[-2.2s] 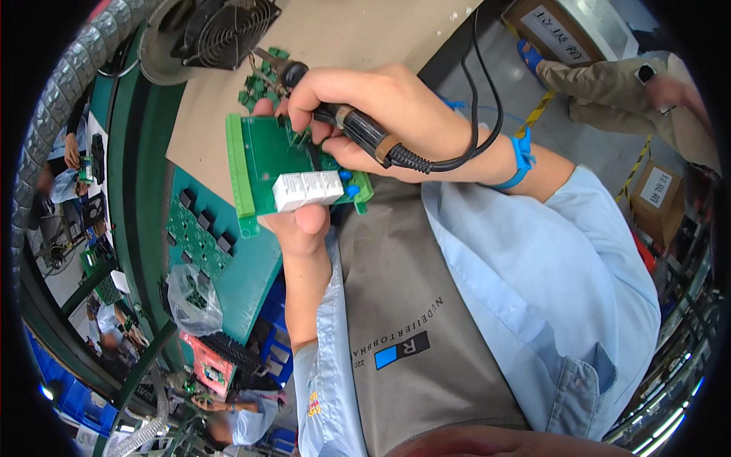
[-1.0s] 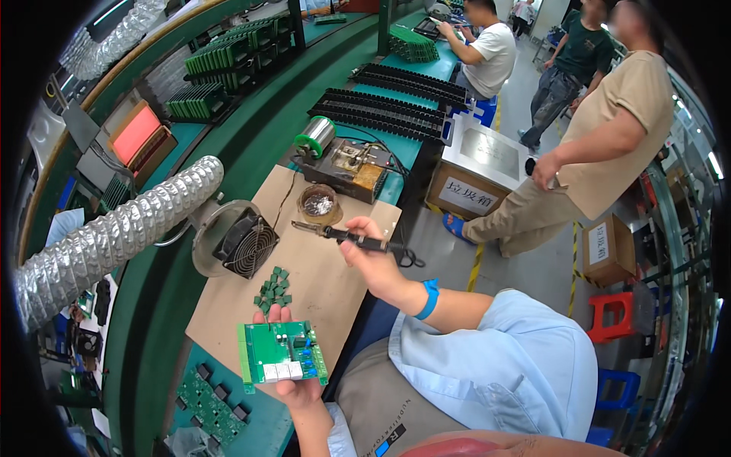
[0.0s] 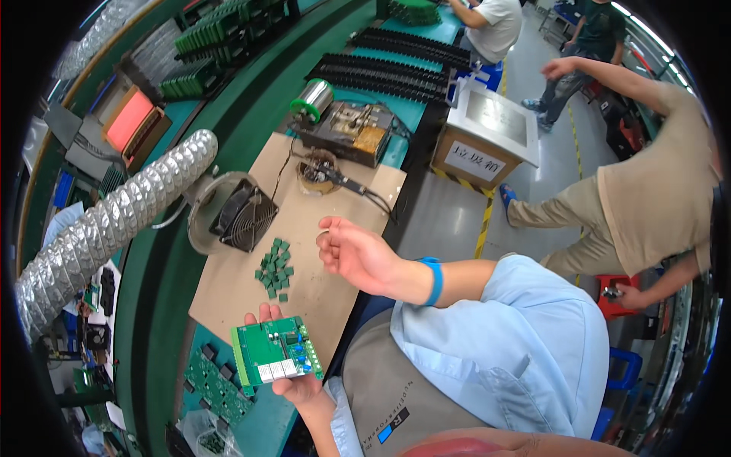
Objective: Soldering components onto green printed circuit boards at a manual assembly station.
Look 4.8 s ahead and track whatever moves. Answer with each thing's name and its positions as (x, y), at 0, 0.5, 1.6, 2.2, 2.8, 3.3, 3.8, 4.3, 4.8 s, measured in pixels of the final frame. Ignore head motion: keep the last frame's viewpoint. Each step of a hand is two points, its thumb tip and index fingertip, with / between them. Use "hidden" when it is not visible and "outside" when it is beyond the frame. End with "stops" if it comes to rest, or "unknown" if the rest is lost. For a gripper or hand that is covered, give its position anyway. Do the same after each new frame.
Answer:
green circuit board with white relays and blue capacitors: hidden hidden (265, 363) (268, 356) (269, 346) (268, 333) (271, 336) (263, 339) (259, 341)
right hand: (334, 232)/(323, 228) (386, 432)/outside (301, 335)/(289, 332) (298, 330)/(295, 327) (300, 326)/(298, 320) (298, 314)/(298, 309) (303, 317)/(289, 312) (303, 314)/(289, 314) (289, 322)/(281, 316)

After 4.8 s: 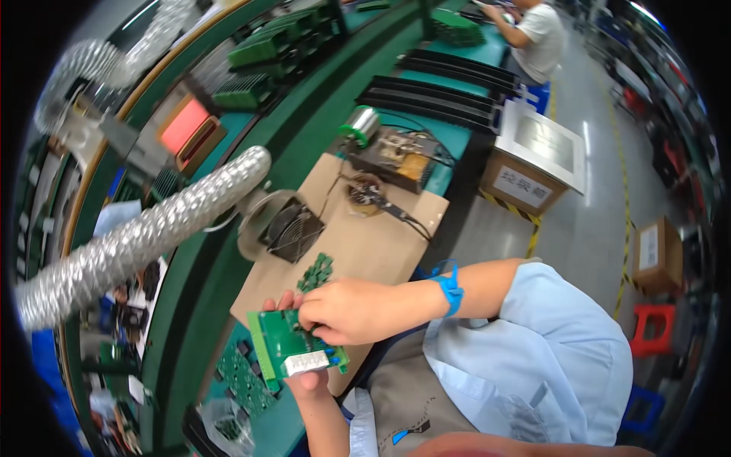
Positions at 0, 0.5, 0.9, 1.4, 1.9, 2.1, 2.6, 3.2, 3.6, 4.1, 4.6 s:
green circuit board with white relays and blue capacitors: (291, 344) (296, 341) (295, 342) (278, 346) (281, 351) (282, 348) (282, 341) (270, 345) (275, 344) (280, 343) (282, 343)
small green square component: hidden hidden hidden hidden hidden hidden (302, 324) (286, 321) (297, 327) (299, 331) (303, 329)
left hand: (318, 387)/(267, 297) (322, 383)/(270, 294) (318, 383)/(271, 292) (285, 393)/(255, 297) (292, 407)/(255, 299) (294, 395)/(258, 299) (290, 383)/(253, 295) (274, 383)/(246, 299) (275, 401)/(253, 296) (284, 385)/(252, 294) (289, 382)/(257, 295)
right hand: (322, 331)/(315, 325) (328, 325)/(321, 317) (327, 327)/(324, 323) (315, 330)/(306, 327) (314, 331)/(307, 323) (311, 330)/(310, 326) (308, 326)/(313, 321) (304, 316)/(307, 314) (311, 321)/(312, 321) (315, 322)/(317, 322) (315, 326)/(316, 324)

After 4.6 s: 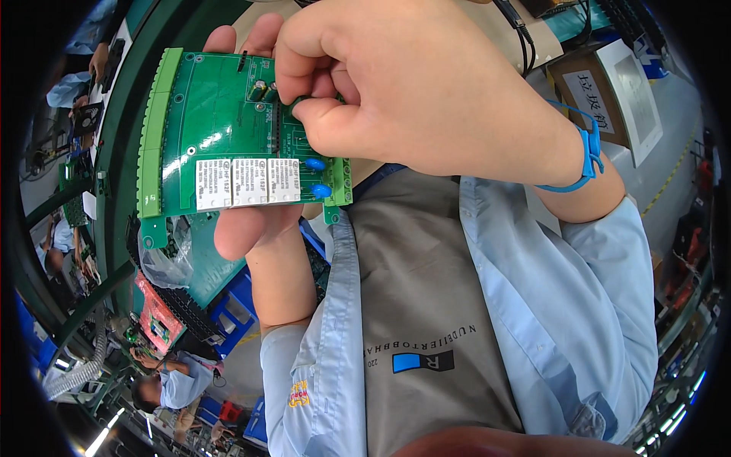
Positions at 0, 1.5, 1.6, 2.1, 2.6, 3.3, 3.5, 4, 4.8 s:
green circuit board with white relays and blue capacitors: (238, 134) (219, 134) (213, 134) (215, 150) (298, 137) (287, 103) (277, 108) (277, 127) (299, 115)
small green square component: (295, 106) (268, 106) (264, 108) hidden hidden hidden hidden hidden hidden
left hand: (227, 268)/(224, 36) (160, 258)/(223, 37) (164, 253)/(219, 40) (214, 267)/(195, 70) (355, 166)/(215, 96) (315, 165)/(276, 115) (308, 167)/(270, 116) (302, 168)/(277, 136) (318, 161)/(305, 134)
right hand: (322, 105)/(324, 102) (321, 160)/(300, 95) (319, 184)/(285, 101) (334, 166)/(279, 111) (359, 129)/(314, 86) (347, 143)/(318, 111) (338, 144)/(309, 113) (322, 153)/(299, 117) (341, 155)/(315, 118)

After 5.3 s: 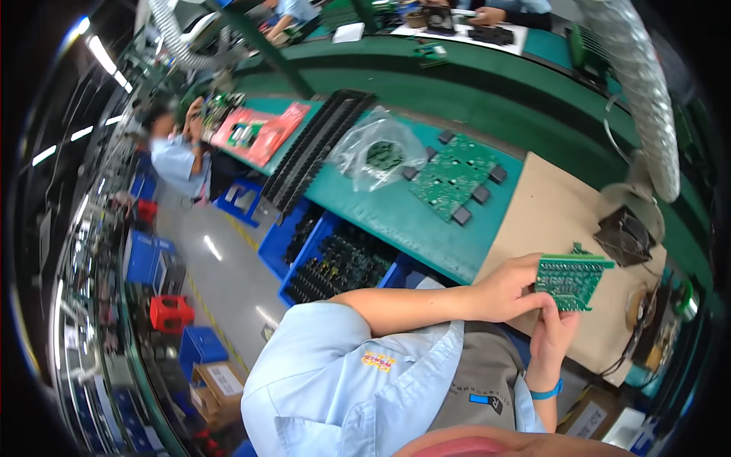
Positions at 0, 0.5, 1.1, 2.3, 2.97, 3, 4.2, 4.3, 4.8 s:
green circuit board with white relays and blue capacitors: (569, 281) (573, 290) (565, 308) (555, 290) (576, 307) (578, 308) (591, 302) (590, 300) (573, 302)
green circuit board: (431, 54) (431, 54) (431, 54) (429, 55) (385, 53) (376, 53) (297, 151) stops
left hand: (543, 295)/(559, 275) (530, 288)/(548, 259) (481, 88)/(490, 73) (442, 46)/(434, 37) (358, 45)/(365, 51) (348, 47)/(355, 52) (274, 165)/(278, 159) (277, 165)/(281, 161) (278, 175)/(284, 174)
right hand: (538, 301)/(557, 275) (551, 308)/(571, 290) (562, 315)/(573, 309) (555, 304)/(571, 298) (559, 314)/(577, 306) (560, 314)/(577, 306) (572, 312)/(583, 305) (572, 312)/(584, 305) (566, 313)/(583, 306)

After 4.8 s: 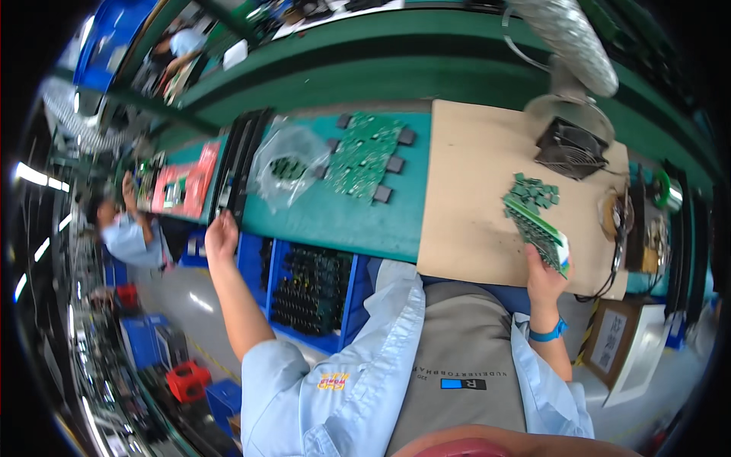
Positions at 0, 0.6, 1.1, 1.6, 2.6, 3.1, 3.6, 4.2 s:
green circuit board with white relays and blue capacitors: (538, 234) (529, 244) (475, 299) (485, 324) (485, 230) (482, 225) (499, 289) (497, 320)
left hand: (216, 219)/(221, 215) (219, 224)/(217, 220) (484, 274)/(493, 229) (489, 306)/(501, 292) (469, 263)/(476, 234) (475, 265)/(479, 229) (485, 267)/(501, 245) (477, 297)/(471, 294)
right hand: (534, 248)/(550, 235) (522, 253)/(540, 239) (495, 276)/(508, 268) (500, 298)/(508, 297) (500, 279)/(515, 246) (508, 266)/(516, 236) (527, 265)/(536, 237) (530, 284)/(540, 259)

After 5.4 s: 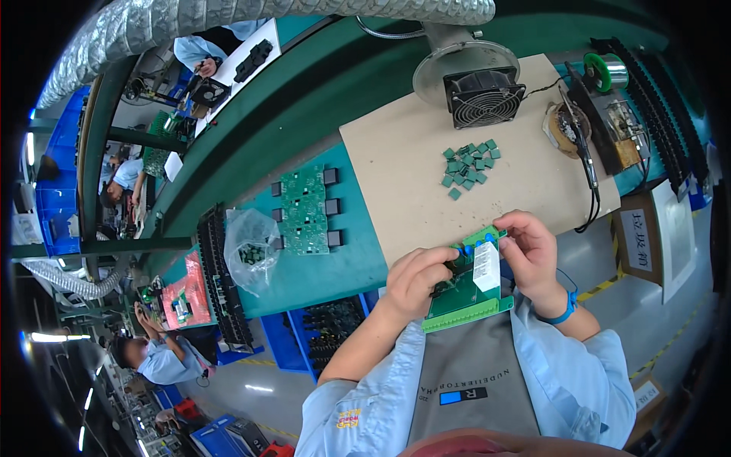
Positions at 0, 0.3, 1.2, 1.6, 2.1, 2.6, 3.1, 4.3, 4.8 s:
green circuit board with white relays and blue capacitors: (466, 281) (440, 260) (388, 200) (396, 198) (397, 198) (400, 197) (400, 198) (395, 198) (391, 197)
black-handled soldering iron: (580, 149) (580, 149) (608, 173) (519, 237) (503, 244) (501, 246) (501, 244) (506, 240) hidden
left hand: (452, 273)/(445, 273) (441, 263)/(424, 256) (405, 220)/(391, 199) (414, 221)/(403, 200) (418, 219)/(406, 199) (422, 221)/(407, 202) (420, 221)/(410, 202) (416, 219)/(402, 199) (413, 219)/(399, 200)
right hand: (498, 246)/(493, 223) (531, 216)/(528, 190) (621, 218)/(622, 182) (516, 269)/(537, 228) (496, 268)/(506, 234) (494, 271)/(502, 237) (496, 266)/(505, 236) (499, 264)/(508, 232) unknown

